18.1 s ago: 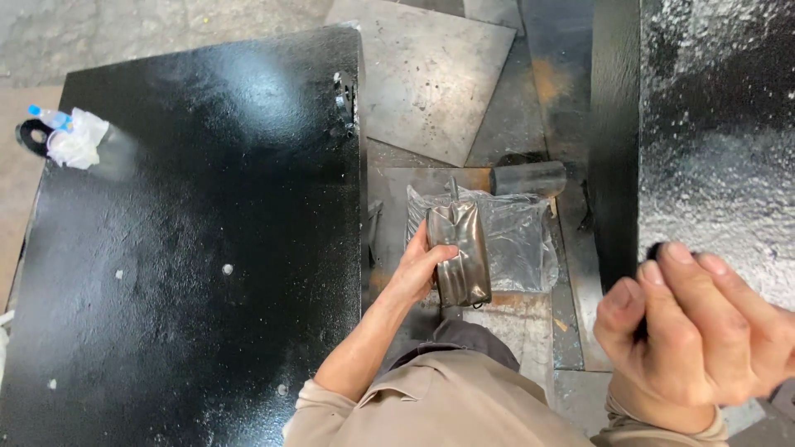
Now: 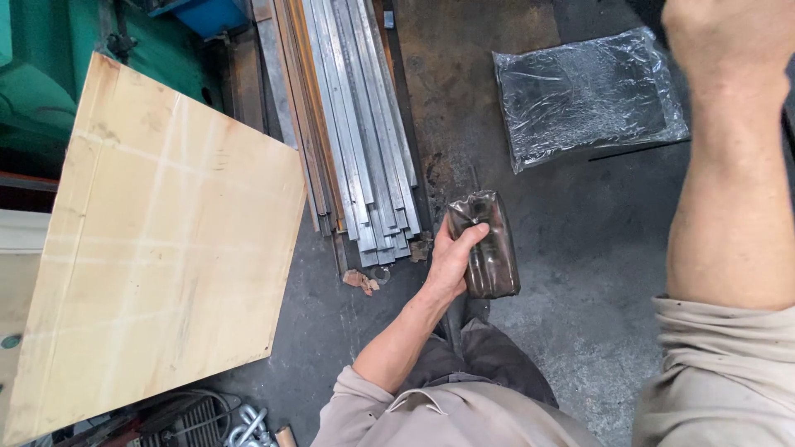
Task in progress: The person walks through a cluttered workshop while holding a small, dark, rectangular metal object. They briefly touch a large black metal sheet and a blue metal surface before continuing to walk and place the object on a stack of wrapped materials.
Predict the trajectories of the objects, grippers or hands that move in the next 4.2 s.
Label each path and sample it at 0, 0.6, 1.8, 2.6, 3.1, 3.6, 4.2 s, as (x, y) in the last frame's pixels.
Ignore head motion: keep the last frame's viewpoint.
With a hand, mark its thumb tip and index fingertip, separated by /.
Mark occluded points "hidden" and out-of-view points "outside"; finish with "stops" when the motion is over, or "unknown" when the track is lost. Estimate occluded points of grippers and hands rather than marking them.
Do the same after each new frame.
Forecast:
small dark plastic-wrapped remote control: (484, 245) (461, 270) (465, 297) (481, 297) (489, 292) (473, 287) (424, 276)
large glossy black metal slab: hidden (678, 44) (709, 62) (710, 46) (711, 47) (650, 91) (573, 109)
left hand: (484, 228)/(479, 208) (458, 253)/(455, 234) (464, 279)/(460, 259) (480, 280)/(474, 262) (487, 276)/(482, 258) (471, 268)/(466, 253) (423, 257)/(422, 247)

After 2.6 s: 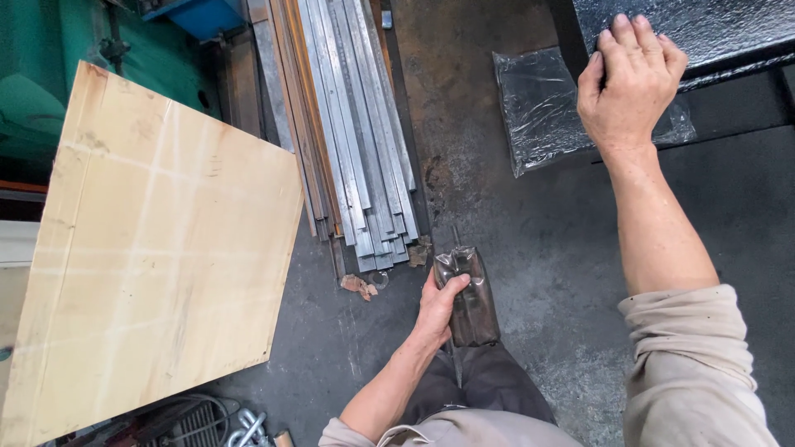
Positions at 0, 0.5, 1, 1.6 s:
small dark plastic-wrapped remote control: (467, 296) (475, 290) (460, 285) (411, 274)
large glossy black metal slab: (702, 30) (703, 31) (644, 80) (565, 100)
left hand: (466, 278)/(461, 259) (473, 274)/(469, 255) (457, 266)/(453, 251) (410, 254)/(409, 244)
right hand: (608, 66)/(605, 45) (588, 77)/(591, 57) (516, 137)/(540, 90) (471, 180)/(490, 142)

